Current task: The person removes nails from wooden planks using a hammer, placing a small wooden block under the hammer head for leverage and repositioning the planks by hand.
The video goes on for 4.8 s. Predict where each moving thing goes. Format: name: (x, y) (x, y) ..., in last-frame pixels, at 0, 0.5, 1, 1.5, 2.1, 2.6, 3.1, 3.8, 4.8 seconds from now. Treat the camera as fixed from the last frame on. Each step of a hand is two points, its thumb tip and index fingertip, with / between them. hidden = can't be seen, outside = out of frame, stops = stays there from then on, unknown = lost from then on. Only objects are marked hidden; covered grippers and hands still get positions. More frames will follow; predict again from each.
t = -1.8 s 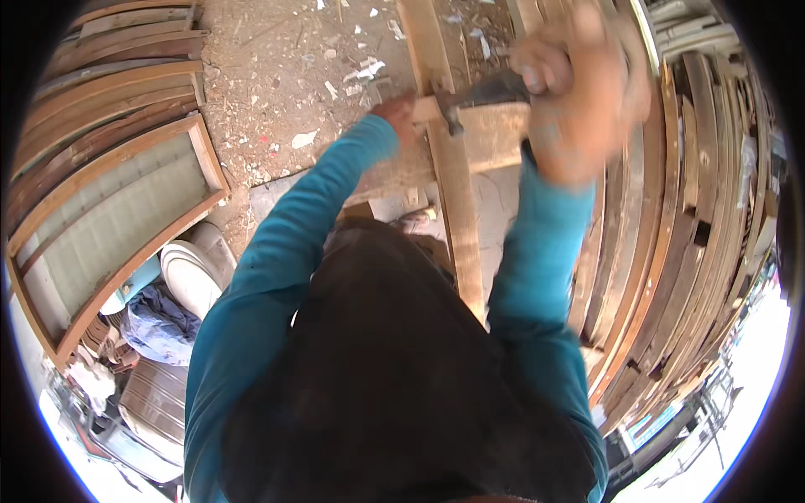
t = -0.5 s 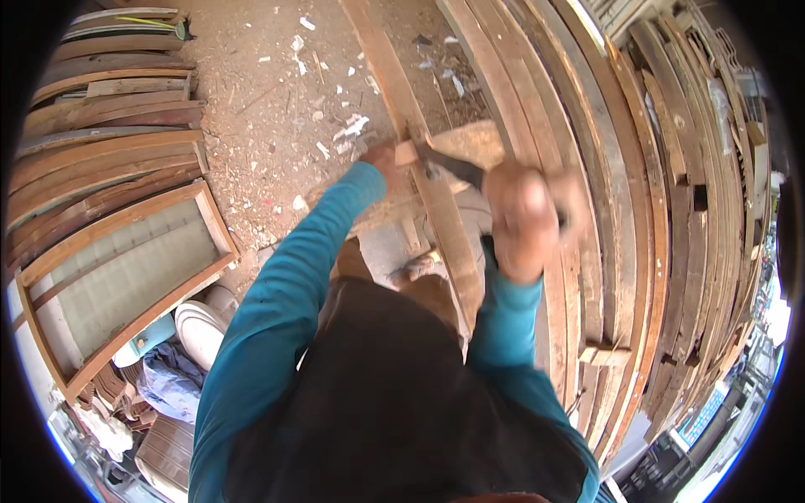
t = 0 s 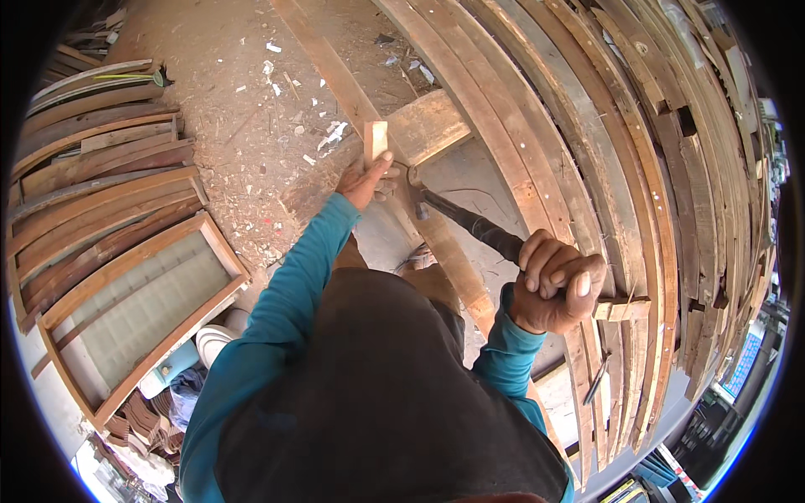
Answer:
claw hammer with dark handle: (478, 226) (494, 274) (275, 35) (257, 27) (253, 48) (286, 49) (282, 91) (373, 102) (534, 396)
small wooden block: (375, 143) (470, 185) (350, 121) (337, 113) (342, 114) (352, 132) (361, 138) (366, 119) (438, 241)
left hand: (390, 156)/(385, 158) (473, 213)/(456, 179) (348, 136)/(333, 116) (338, 123)/(325, 111) (349, 134)/(334, 118) (360, 141)/(343, 124) (366, 152)/(350, 136) (369, 138)/(351, 115) (437, 253)/(445, 252)
right hand: (588, 277)/(563, 282) (532, 258)/(533, 282) outside outside (224, 9)/(249, 17) (261, 14)/(287, 28) (262, 39)/(295, 56) (388, 160)/(406, 168) (487, 452)/(496, 451)

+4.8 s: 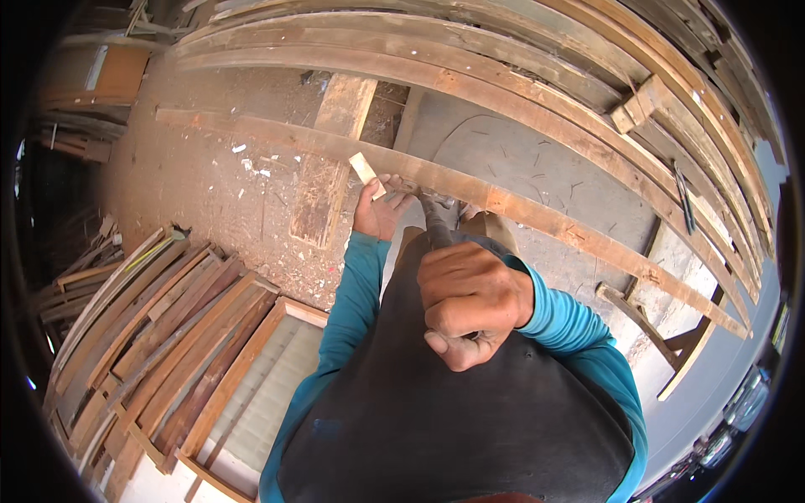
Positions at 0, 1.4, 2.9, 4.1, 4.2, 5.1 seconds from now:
claw hammer with dark handle: (439, 229) (603, 356) (556, 285) (439, 251) (419, 253) (537, 276)
small wooden block: (367, 175) (401, 187) (424, 170) hidden hidden (533, 192)
left hand: (371, 183)/(386, 178) (437, 187)/(435, 187) (452, 180)/(420, 194) (452, 175)/(424, 185) (452, 175)/(425, 184) (540, 230)/(518, 224)
right hand: (423, 330)/(443, 324) (601, 345)/(597, 356) (533, 355)/(537, 348) (424, 281)/(448, 258) (411, 284)/(432, 258) (490, 257)/(498, 228)

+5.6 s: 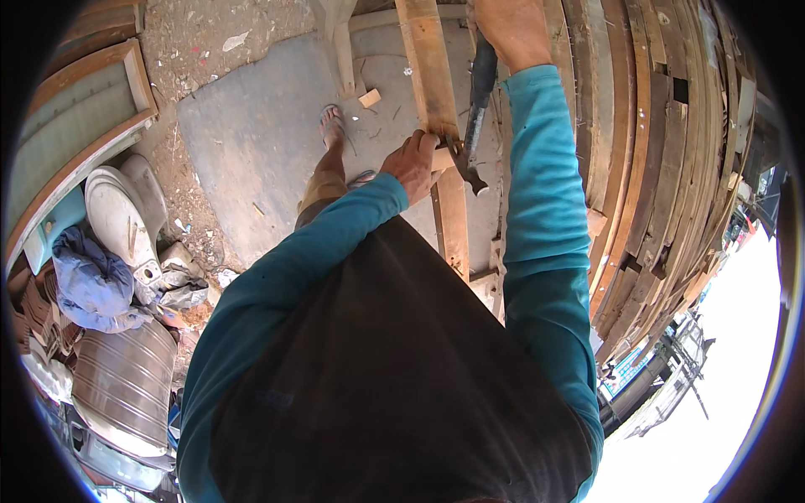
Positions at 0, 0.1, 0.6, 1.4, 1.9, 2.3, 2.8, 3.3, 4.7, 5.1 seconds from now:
claw hammer with dark handle: (481, 91) (478, 83) (476, 83) (500, 81) (519, 105) (550, 112) (594, 307) (587, 313) (599, 181) (559, 101)
small wooden block: (441, 158) (443, 158) (444, 164) (441, 165) (430, 157) (430, 157) (430, 157) (424, 150) (428, 156) (435, 170)
left hand: (439, 169)/(432, 141) (440, 168)/(434, 140) (442, 174)/(437, 147) (439, 173)/(433, 145) (443, 40)/(386, 19) (454, 25)/outside (469, 155)/(481, 136) (461, 172)/(473, 163) (448, 181)/(438, 150) (456, 189)/(437, 161)
right hand: outside outside outside outside outside (599, 1)/(572, 19) (593, 329)/(587, 329) (595, 332)/(583, 326) (684, 146)/(656, 155) (638, 32)/(629, 43)

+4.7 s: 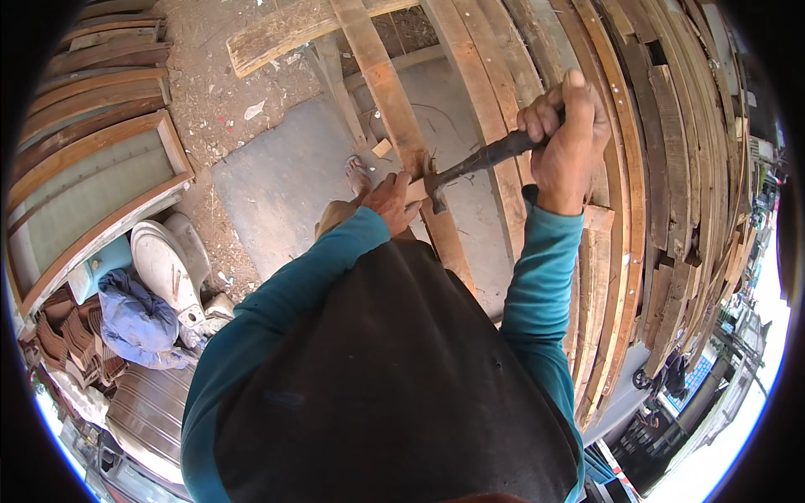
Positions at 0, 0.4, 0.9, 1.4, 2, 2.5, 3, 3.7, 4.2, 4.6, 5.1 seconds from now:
claw hammer with dark handle: (493, 153) (473, 100) (480, 109) (406, 148) (410, 105) (410, 98) (415, 140) (429, 99) (471, 177) (428, 87) (417, 105)
small wooden block: (418, 190) (424, 201) (428, 205) (423, 203) (436, 199) (430, 187) (434, 194) (425, 177) (416, 179) (417, 170) (418, 182)
left hand: (418, 205)/(404, 179) (422, 210)/(403, 189) (434, 210)/(401, 183) (434, 209)/(409, 184) (421, 217)/(411, 191) (423, 195)/(407, 173) (432, 205)/(412, 184) (431, 186)/(416, 167) (423, 191)/(409, 171) (421, 181)/(406, 161) (414, 190)/(401, 170)
right hand: (576, 75)/(557, 103) outside/(517, 14) (548, 21)/(541, 41) (360, 14)/(395, 30) outside/(379, 13) outside/(385, 8) (395, 22)/(414, 49) outside (523, 88)/(520, 124) outside/(420, 3) outside

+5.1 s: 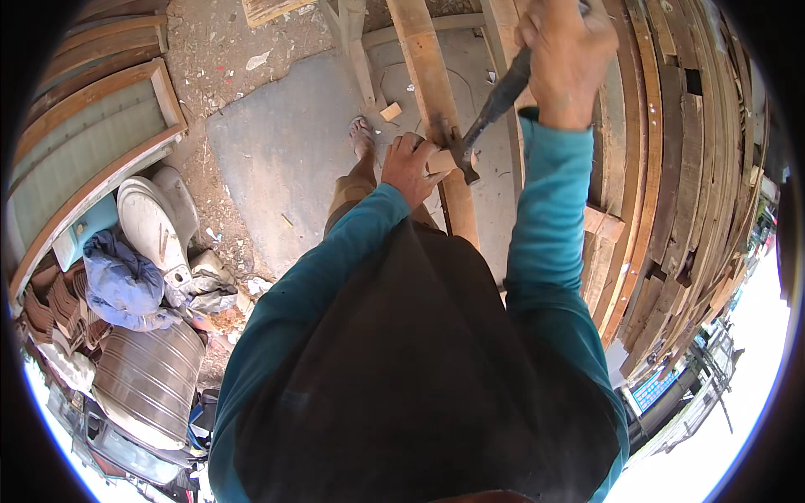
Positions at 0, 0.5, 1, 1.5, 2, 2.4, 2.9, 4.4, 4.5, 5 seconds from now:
claw hammer with dark handle: (498, 101) (524, 130) (542, 194) (529, 200) (632, 347) (592, 401) (544, 433) (455, 409) (456, 412) (517, 433)
small wooden block: (441, 161) (453, 173) (453, 175) (450, 167) (445, 164) (499, 220) (472, 186) (433, 288) (436, 299) (466, 314)
left hand: (447, 175)/(438, 153) (453, 188)/(440, 164) (452, 182)/(438, 154) (455, 194)/(442, 166) (452, 185)/(436, 160) (505, 226)/(509, 218) (471, 218)/(465, 202) (430, 294)/(436, 279) (433, 303)/(439, 289) (463, 323)/(463, 306)
right hand: outside (559, 6)/(553, 41) (606, 70)/(591, 104) (611, 158)/(592, 173) (652, 358)/(634, 354) (600, 404)/(585, 398) (552, 434)/(539, 428) (471, 403)/(458, 406) (472, 408)/(459, 410) (521, 459)/(513, 442)

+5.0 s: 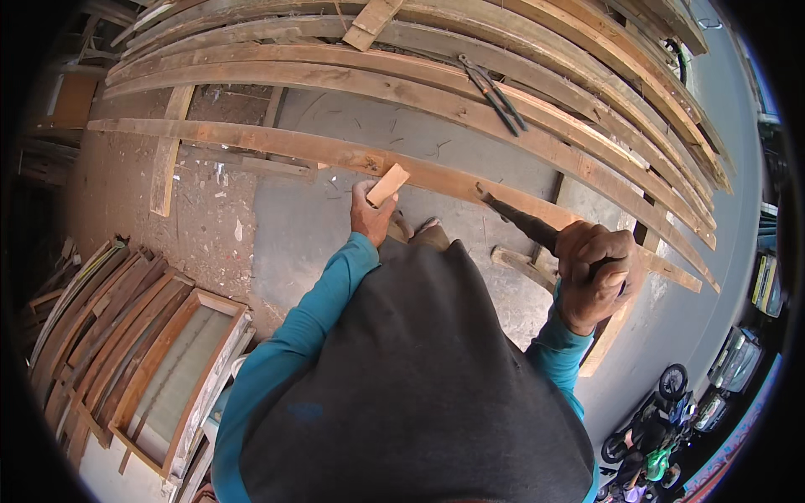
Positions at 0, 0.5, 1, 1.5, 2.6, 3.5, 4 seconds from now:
claw hammer with dark handle: (531, 226) (444, 167) (354, 193) (306, 204) (362, 195) (451, 230) (444, 223)
small wooden block: (387, 185) (387, 174) (399, 182) (399, 191) (393, 177) (422, 182) (418, 182)
left hand: (395, 196)/(375, 183) (398, 183)/(374, 179) (408, 190)/(388, 186) (411, 194)/(389, 187) (416, 187)/(390, 184) (430, 191)/(407, 189) (432, 194)/(404, 190)
right hand: (616, 274)/(582, 256) (450, 172)/(466, 168) (291, 144)/(327, 144) (227, 178)/(255, 170) (285, 172)/(316, 165) (466, 218)/(483, 213) (491, 210)/(500, 201)

